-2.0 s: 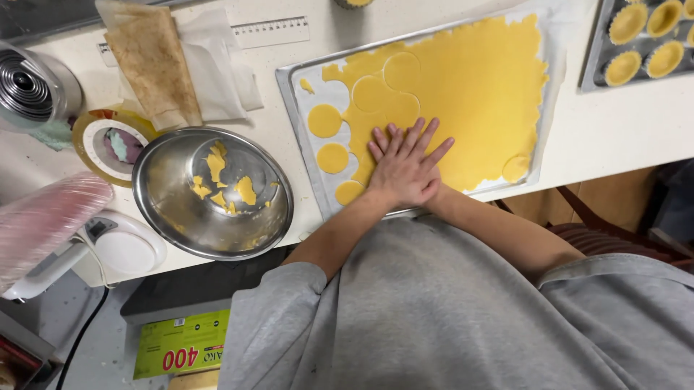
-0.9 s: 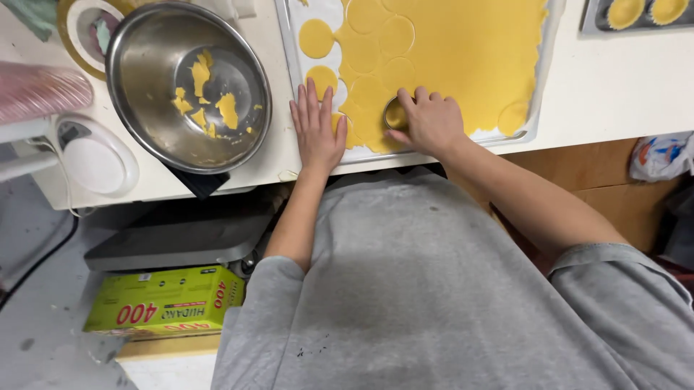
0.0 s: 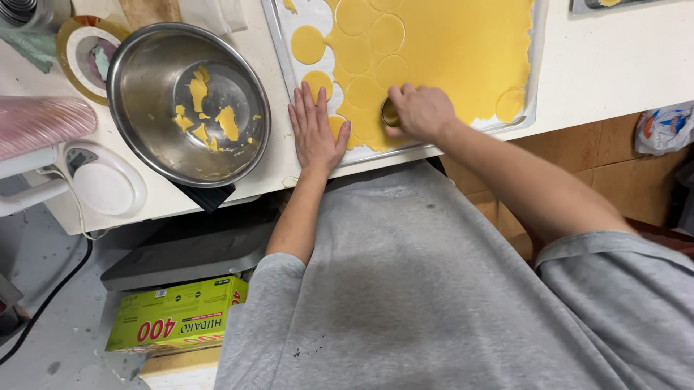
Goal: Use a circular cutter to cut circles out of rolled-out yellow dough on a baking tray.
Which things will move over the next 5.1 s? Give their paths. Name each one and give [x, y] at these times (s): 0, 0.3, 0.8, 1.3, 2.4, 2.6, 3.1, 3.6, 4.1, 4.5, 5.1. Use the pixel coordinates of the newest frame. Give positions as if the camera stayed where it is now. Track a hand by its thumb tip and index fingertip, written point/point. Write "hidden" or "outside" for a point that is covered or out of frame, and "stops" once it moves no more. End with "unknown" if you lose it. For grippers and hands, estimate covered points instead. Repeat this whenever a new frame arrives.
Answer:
round metal ring cutter: [395, 112] [395, 114] [399, 109] [439, 108] [430, 114] [429, 114] [430, 111] [428, 112] [428, 112] [418, 113] hidden
left hand: [346, 122]/[318, 88] [348, 123]/[319, 88] [342, 123]/[315, 88] [339, 119]/[313, 87] [338, 118]/[309, 88] [338, 118]/[309, 87] [337, 117]/[308, 87] [335, 115]/[306, 86] [335, 115]/[306, 86] [417, 127]/[404, 79] [483, 111]/[495, 55]
right hand: [387, 135]/[400, 101] [389, 133]/[402, 100] [384, 126]/[416, 96] [435, 127]/[443, 82] [432, 134]/[428, 93] [430, 136]/[426, 94] [470, 123]/[477, 74] [429, 136]/[430, 91] [430, 135]/[430, 90] [402, 120]/[410, 71] [385, 117]/[393, 60]

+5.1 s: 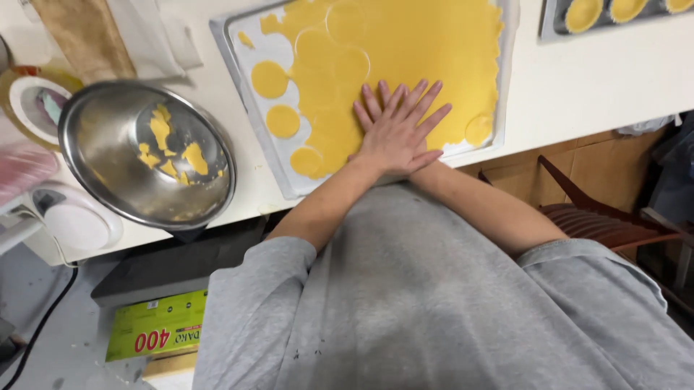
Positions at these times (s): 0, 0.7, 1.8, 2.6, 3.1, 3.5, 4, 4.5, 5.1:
round metal ring cutter: hidden hidden [391, 138] [390, 131] [388, 130] [405, 123] [388, 108] stops
left hand: [442, 154]/[450, 103] [438, 151]/[446, 101] [290, 182]/[271, 161] [285, 166]/[257, 144] stops
right hand: [353, 154]/[356, 101] [356, 138]/[352, 105] [382, 157]/[407, 131] [383, 152]/[408, 130] [381, 153]/[407, 128] [395, 147]/[412, 112] [395, 134]/[386, 90] [391, 134]/[379, 89] [393, 134]/[378, 90]

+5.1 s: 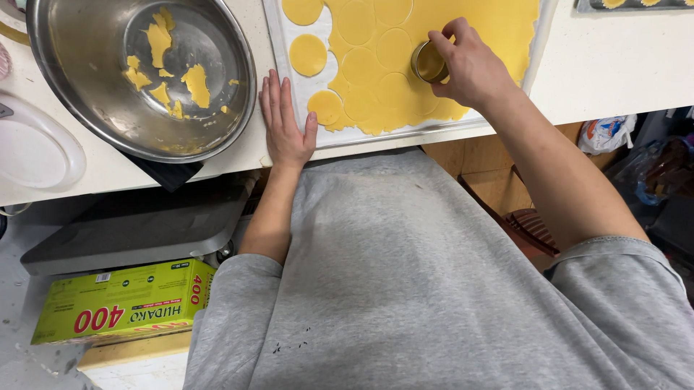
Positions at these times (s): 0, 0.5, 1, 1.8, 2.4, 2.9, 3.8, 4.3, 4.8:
round metal ring cutter: [430, 62] [426, 52] hidden hidden hidden [422, 53] [423, 56] [422, 60] [458, 34]
right hand: [438, 90]/[433, 36] [401, 63]/outside [380, 54]/outside [381, 58]/outside [384, 59]/outside [394, 58]/outside [414, 81]/[443, 51] [418, 84]/[438, 45] [448, 68]/[464, 6]

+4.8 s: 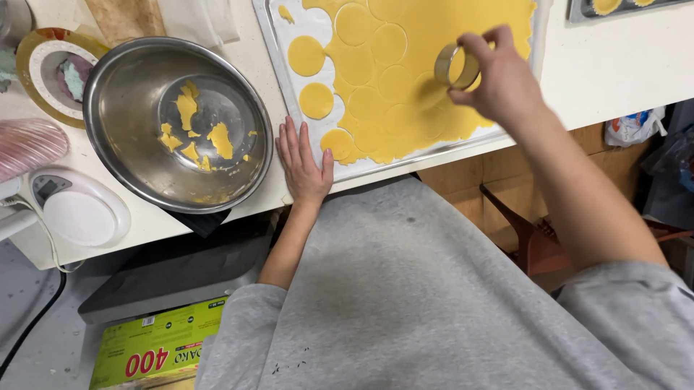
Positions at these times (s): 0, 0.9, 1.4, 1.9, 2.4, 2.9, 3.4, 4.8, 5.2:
round metal ring cutter: [457, 67] [430, 50] [422, 38] hidden hidden hidden hidden [419, 63] [416, 58]
left hand: [328, 150]/[302, 123] [329, 150]/[302, 123] [327, 149]/[299, 122] [452, 75]/[448, 13] [471, 44]/outside [462, 45]/outside [462, 33]/outside [309, 146]/[279, 120] [309, 145]/[281, 120]
right hand: [451, 97]/[459, 43] [443, 78]/[432, 24] [402, 46]/outside [390, 55]/outside [383, 66]/outside [384, 59]/outside [375, 61]/outside [405, 80]/[430, 43] [406, 77]/[429, 37]

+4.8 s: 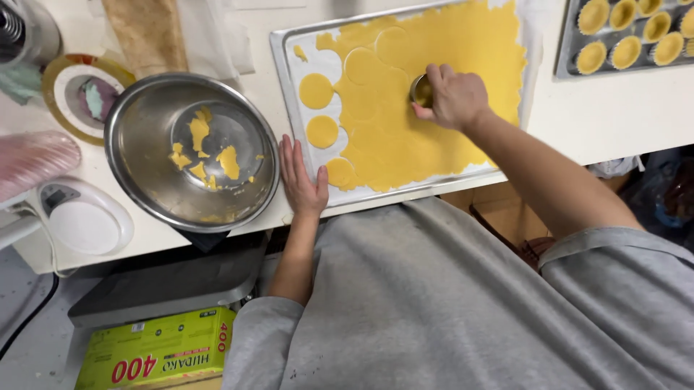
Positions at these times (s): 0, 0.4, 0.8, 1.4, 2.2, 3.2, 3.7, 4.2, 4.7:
round metal ring cutter: [425, 92] [423, 87] [464, 55] [440, 48] [435, 49] [429, 48] [426, 47] stops
right hand: [412, 107]/[435, 75] [413, 104]/[435, 70] [450, 76]/[473, 33] [445, 77]/[440, 22] [439, 75]/[434, 17] [388, 43]/outside [406, 61]/[439, 3] [410, 64]/[441, 29] [407, 61]/[437, 32]

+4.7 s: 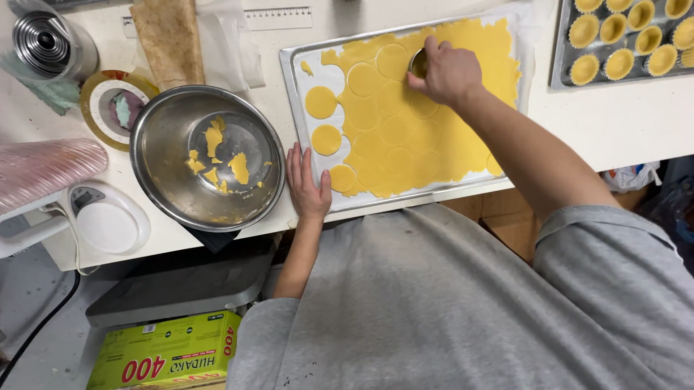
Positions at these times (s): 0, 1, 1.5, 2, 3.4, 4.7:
round metal ring cutter: [423, 65] [485, 59] [457, 158] [459, 165] hidden [455, 155]
right hand: [409, 79]/[437, 54] [465, 80]/[498, 44] [455, 175]/[465, 139] [458, 184]/[464, 150] [426, 153]/[448, 113] [443, 166]/[477, 152]

